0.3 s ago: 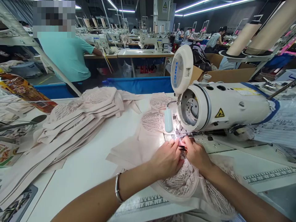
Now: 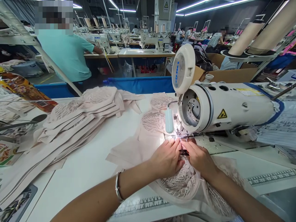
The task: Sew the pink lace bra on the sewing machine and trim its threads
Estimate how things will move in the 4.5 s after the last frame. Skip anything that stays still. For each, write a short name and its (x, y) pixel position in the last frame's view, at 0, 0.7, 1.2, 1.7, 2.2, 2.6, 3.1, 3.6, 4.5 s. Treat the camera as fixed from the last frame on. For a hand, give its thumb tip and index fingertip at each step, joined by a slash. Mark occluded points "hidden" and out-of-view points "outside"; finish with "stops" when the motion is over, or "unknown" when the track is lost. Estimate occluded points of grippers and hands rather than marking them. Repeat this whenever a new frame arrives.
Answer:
pink lace bra: (186, 181) (186, 180) (186, 179) (185, 178) (185, 177) (183, 168) (183, 171) (184, 163) (183, 160)
black thread snips: (184, 152) (184, 151) (184, 151) (184, 149) (185, 150) (183, 147) (200, 174) (194, 155) (192, 151)
left hand: (184, 161)/(182, 145) (183, 160)/(180, 143) (183, 160)/(180, 142) (183, 158)/(179, 142) (179, 161)/(181, 154) (174, 153)/(173, 156) (182, 165)/(180, 153) (184, 164)/(179, 160) (187, 169)/(180, 151)
right hand: (186, 147)/(180, 144) (189, 148)/(179, 139) (190, 148)/(180, 140) (191, 149)/(181, 141) (190, 147)/(180, 141) (188, 146)/(180, 144) (197, 167)/(201, 175) (198, 154)/(181, 141) (196, 148)/(181, 142)

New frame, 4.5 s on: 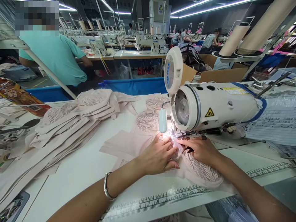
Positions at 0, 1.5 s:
black thread snips: (187, 150) (194, 155)
right hand: (191, 147)/(177, 141) (198, 150)/(181, 147)

